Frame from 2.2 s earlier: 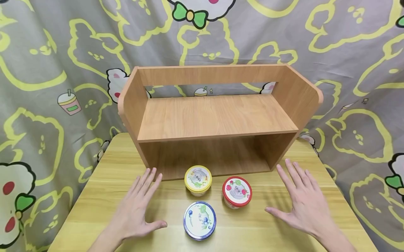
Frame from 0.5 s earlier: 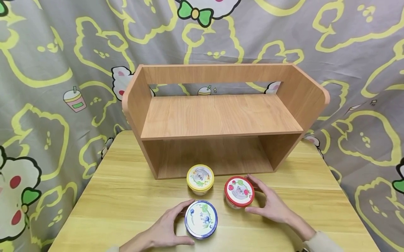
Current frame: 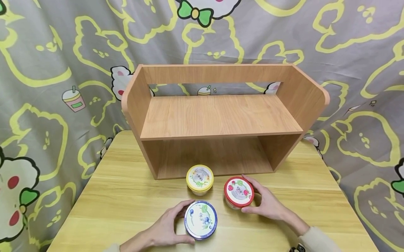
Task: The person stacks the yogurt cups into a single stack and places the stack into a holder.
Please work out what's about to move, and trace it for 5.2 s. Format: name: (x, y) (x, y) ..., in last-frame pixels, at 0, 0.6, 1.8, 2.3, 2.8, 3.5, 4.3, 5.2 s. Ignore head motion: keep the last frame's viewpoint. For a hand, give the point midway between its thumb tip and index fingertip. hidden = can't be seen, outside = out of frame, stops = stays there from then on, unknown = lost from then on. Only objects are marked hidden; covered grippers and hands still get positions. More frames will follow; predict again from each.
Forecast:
yogurt cup with blue lid: (201, 220) (200, 220) (201, 220) (199, 221) (195, 225) (199, 233) stops
yogurt cup with red lid: (239, 193) (238, 192) (234, 194) (223, 203) (212, 210) (204, 214) stops
right hand: (243, 194) (241, 194) (239, 196) (227, 205) (215, 212) (207, 215) (214, 211) (219, 181)

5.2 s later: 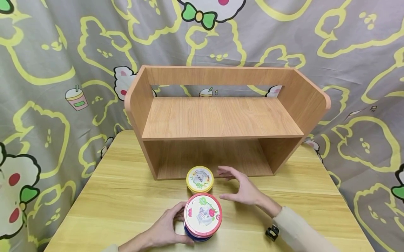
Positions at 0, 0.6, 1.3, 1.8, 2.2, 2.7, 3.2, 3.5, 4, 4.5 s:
yogurt cup with yellow lid: (200, 180) (200, 180) (200, 179) (203, 179) (210, 178) (218, 178) (226, 178) (231, 177) (237, 177) (233, 182)
right hand: (219, 183) (209, 181) (204, 181) (206, 181) (213, 180) (222, 180) (230, 179) (234, 179) (242, 177) (239, 183)

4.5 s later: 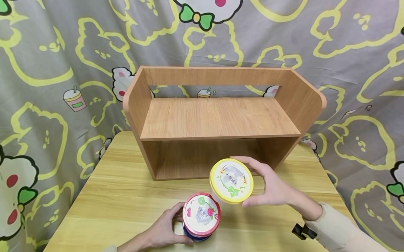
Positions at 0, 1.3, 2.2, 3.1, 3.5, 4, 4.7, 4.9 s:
yogurt cup with yellow lid: (231, 181) (203, 204) stops
left hand: (194, 226) (194, 224) (194, 223) (194, 223) (194, 222) (183, 219) (144, 182) (142, 175)
right hand: (237, 182) (209, 201) (224, 205) (209, 223) stops

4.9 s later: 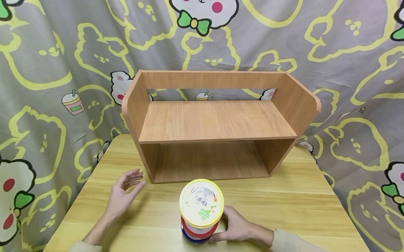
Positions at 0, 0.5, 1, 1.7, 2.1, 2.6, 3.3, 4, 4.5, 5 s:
yogurt cup with blue lid: (196, 240) (196, 241) (196, 241) (200, 236) (203, 233) (210, 221) (219, 197) (224, 162) (225, 135) (225, 117)
yogurt cup with red lid: (199, 235) (198, 234) (198, 235) (202, 229) (205, 225) (213, 211) (227, 187) (234, 143) (235, 111) (233, 92)
yogurt cup with yellow lid: (201, 206) (201, 205) (200, 206) (204, 201) (207, 197) (217, 185) (236, 159) (252, 105) (250, 69) (244, 52)
left hand: (140, 178) (147, 170) stops
right hand: (206, 227) (204, 227) (202, 226) (204, 223) (209, 221) (217, 211) (230, 188) (235, 154) (235, 126) (233, 107)

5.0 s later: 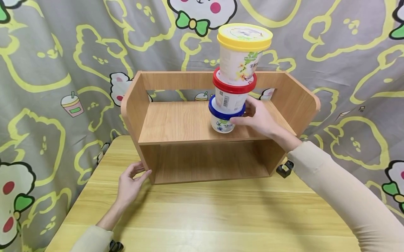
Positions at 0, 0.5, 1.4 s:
yogurt cup with red lid: (232, 92) (227, 87) (224, 86)
yogurt cup with yellow lid: (242, 52) (235, 50) (231, 51)
right hand: (232, 107) (227, 100) (226, 101)

